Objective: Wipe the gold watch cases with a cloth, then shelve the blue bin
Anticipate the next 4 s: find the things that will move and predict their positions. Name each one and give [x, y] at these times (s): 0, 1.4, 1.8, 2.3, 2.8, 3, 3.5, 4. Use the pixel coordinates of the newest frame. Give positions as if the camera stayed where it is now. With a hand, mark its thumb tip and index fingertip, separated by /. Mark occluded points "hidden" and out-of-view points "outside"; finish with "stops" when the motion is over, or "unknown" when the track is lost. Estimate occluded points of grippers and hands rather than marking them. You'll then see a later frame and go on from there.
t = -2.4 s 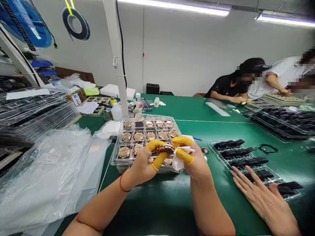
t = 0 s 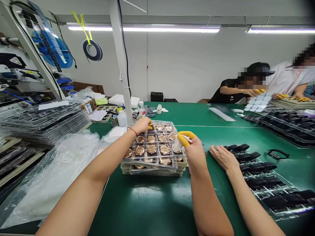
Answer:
white wiping cloth: [179, 144] [166, 153] [168, 149] [164, 156] [165, 156] [165, 158] [173, 145] [167, 152]
gold watch case: [150, 127] [159, 145] [158, 142] [158, 149] [156, 150] [155, 152] [164, 148] [159, 143]
left hand: [154, 126]/[152, 126] [156, 145]/[162, 143] [159, 146]/[162, 149] [157, 150]/[160, 146] [154, 152]/[160, 149] [154, 153]/[159, 150] [163, 152]/[167, 148] [161, 150]/[161, 141]
right hand: [178, 135]/[177, 134] [210, 145]/[208, 147] [214, 145]/[208, 145] [165, 148]/[160, 145] [161, 156]/[159, 152] [163, 158]/[158, 152] [169, 143]/[163, 141] [163, 150]/[166, 143]

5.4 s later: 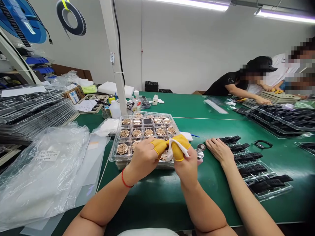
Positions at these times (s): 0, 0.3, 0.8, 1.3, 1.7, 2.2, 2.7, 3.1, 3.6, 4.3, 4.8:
white wiping cloth: [173, 148] [184, 143] [174, 148] [169, 156] [165, 168] [163, 171] [169, 151] [165, 156] [166, 148] [196, 135] [197, 140]
gold watch case: [167, 146] [163, 147] [162, 143] [160, 151] [157, 158] [153, 157] [162, 143] [161, 144] [155, 138] [146, 111] [148, 118]
left hand: [161, 147]/[165, 150] [166, 148]/[168, 145] [160, 147]/[162, 145] [158, 151]/[165, 147] [156, 156]/[160, 154] [158, 155]/[157, 154] [172, 153]/[170, 148] [167, 147]/[170, 146] [160, 140]/[157, 136] [151, 116]/[146, 112] [153, 117]/[152, 116]
right hand: [169, 143]/[164, 141] [182, 137]/[179, 133] [169, 146]/[162, 141] [160, 157]/[161, 151] [164, 165]/[158, 156] [159, 167]/[155, 161] [169, 147]/[162, 141] [209, 142]/[205, 141] [155, 146]/[159, 139] [197, 130]/[195, 128] [199, 130]/[194, 130]

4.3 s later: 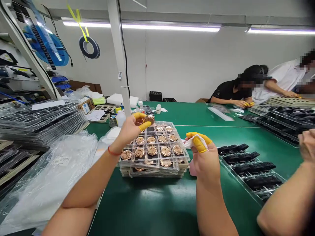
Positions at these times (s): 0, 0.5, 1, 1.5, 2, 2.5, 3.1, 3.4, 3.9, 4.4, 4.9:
white wiping cloth: [193, 142] [193, 145] [183, 141] [170, 150] [174, 153] [166, 158] [167, 167] [164, 162] [164, 164] [167, 176] [167, 175]
gold watch case: [148, 120] [151, 126] [150, 127] stops
gold watch case: [159, 128] [159, 128] [161, 126] [161, 149] [164, 151] [160, 152] [159, 155] [157, 152] [157, 155] [155, 166] [154, 162]
left hand: [152, 124]/[148, 121] [156, 125]/[155, 124] [164, 130]/[161, 129] [163, 148]/[158, 154] [161, 156]/[165, 152] [160, 153]/[163, 152] [159, 157]/[160, 157] [160, 155]/[162, 149] [157, 156]/[162, 155] [156, 164]/[159, 164] [160, 164]/[161, 161]
right hand: [194, 137]/[192, 135] [195, 136]/[191, 137] [182, 136]/[182, 135] [161, 146]/[161, 147] [170, 145]/[167, 146] [158, 156]/[160, 149] [168, 157]/[162, 152] [167, 157]/[166, 151] [155, 166]/[158, 158] [160, 175]/[158, 167] [162, 169]/[158, 163]

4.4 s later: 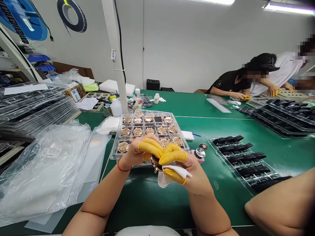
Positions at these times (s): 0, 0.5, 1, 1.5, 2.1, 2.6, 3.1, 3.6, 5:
white wiping cloth: [170, 174] [170, 174] [176, 165] [192, 166] [179, 151] [181, 156] [173, 154] [177, 144] [186, 148]
gold watch case: [157, 163] [156, 159] [164, 162] [164, 161] [167, 149] [160, 147] [162, 154] [171, 155] [173, 157]
left hand: [157, 160]/[160, 160] [163, 161]/[163, 157] [163, 157]/[167, 157] [159, 157]/[167, 156] [173, 155]/[169, 158] [166, 151]/[165, 149] [174, 162]/[170, 164] [170, 158]/[167, 162] [164, 154]/[169, 151]
right hand: [162, 172]/[160, 164] [164, 165]/[161, 161] [172, 152]/[167, 152] [184, 167]/[184, 166] [174, 142]/[167, 145] [175, 144]/[172, 142] [164, 150]/[159, 147] [173, 134]/[171, 138] [178, 142]/[176, 143]

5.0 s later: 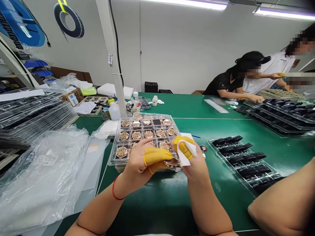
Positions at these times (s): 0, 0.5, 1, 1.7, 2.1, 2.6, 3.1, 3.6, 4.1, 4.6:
white wiping cloth: [185, 152] [170, 161] [168, 172] [178, 183] [175, 175] [174, 165] [167, 167] [212, 139] [211, 136] [194, 140]
gold watch case: [173, 162] [162, 154] [163, 159] [159, 177] [160, 163] [164, 155] [160, 149] [156, 119] stops
gold watch case: [166, 122] [166, 122] [166, 122] [166, 122] [166, 122] [166, 122] [166, 122] [166, 122] [166, 122] [177, 130]
left hand: [164, 159]/[168, 157] [160, 156]/[165, 153] [154, 154]/[162, 157] [160, 170]/[157, 175] [165, 166]/[166, 163] [168, 158]/[168, 153] unknown
right hand: [177, 147]/[175, 147] [168, 154]/[164, 149] [155, 167]/[159, 162] [166, 185]/[161, 179] [167, 168]/[163, 160] [174, 155]/[164, 153] [164, 159]/[163, 150] [208, 130]/[209, 128] [209, 126]/[209, 125] [191, 133]/[192, 129]

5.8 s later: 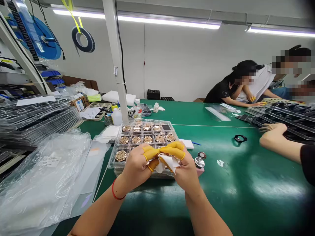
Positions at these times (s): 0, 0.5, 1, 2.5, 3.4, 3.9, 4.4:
white wiping cloth: [167, 163] [172, 155] [173, 164] [165, 170] [165, 172] [163, 162] [160, 165]
gold watch case: [160, 155] [163, 154] [160, 155] [158, 158] [156, 162] [157, 153] [154, 154]
left hand: [160, 159]/[163, 160] [158, 156]/[166, 161] [161, 159]/[161, 156] [155, 157]/[161, 157] [161, 161]/[160, 160] [155, 151]/[154, 162] [149, 151]/[150, 166]
right hand: [162, 157]/[159, 153] [162, 148]/[162, 146] [170, 155]/[169, 153] [156, 168]/[156, 159] [160, 168]/[158, 158] [162, 150]/[155, 151] [158, 156]/[154, 154]

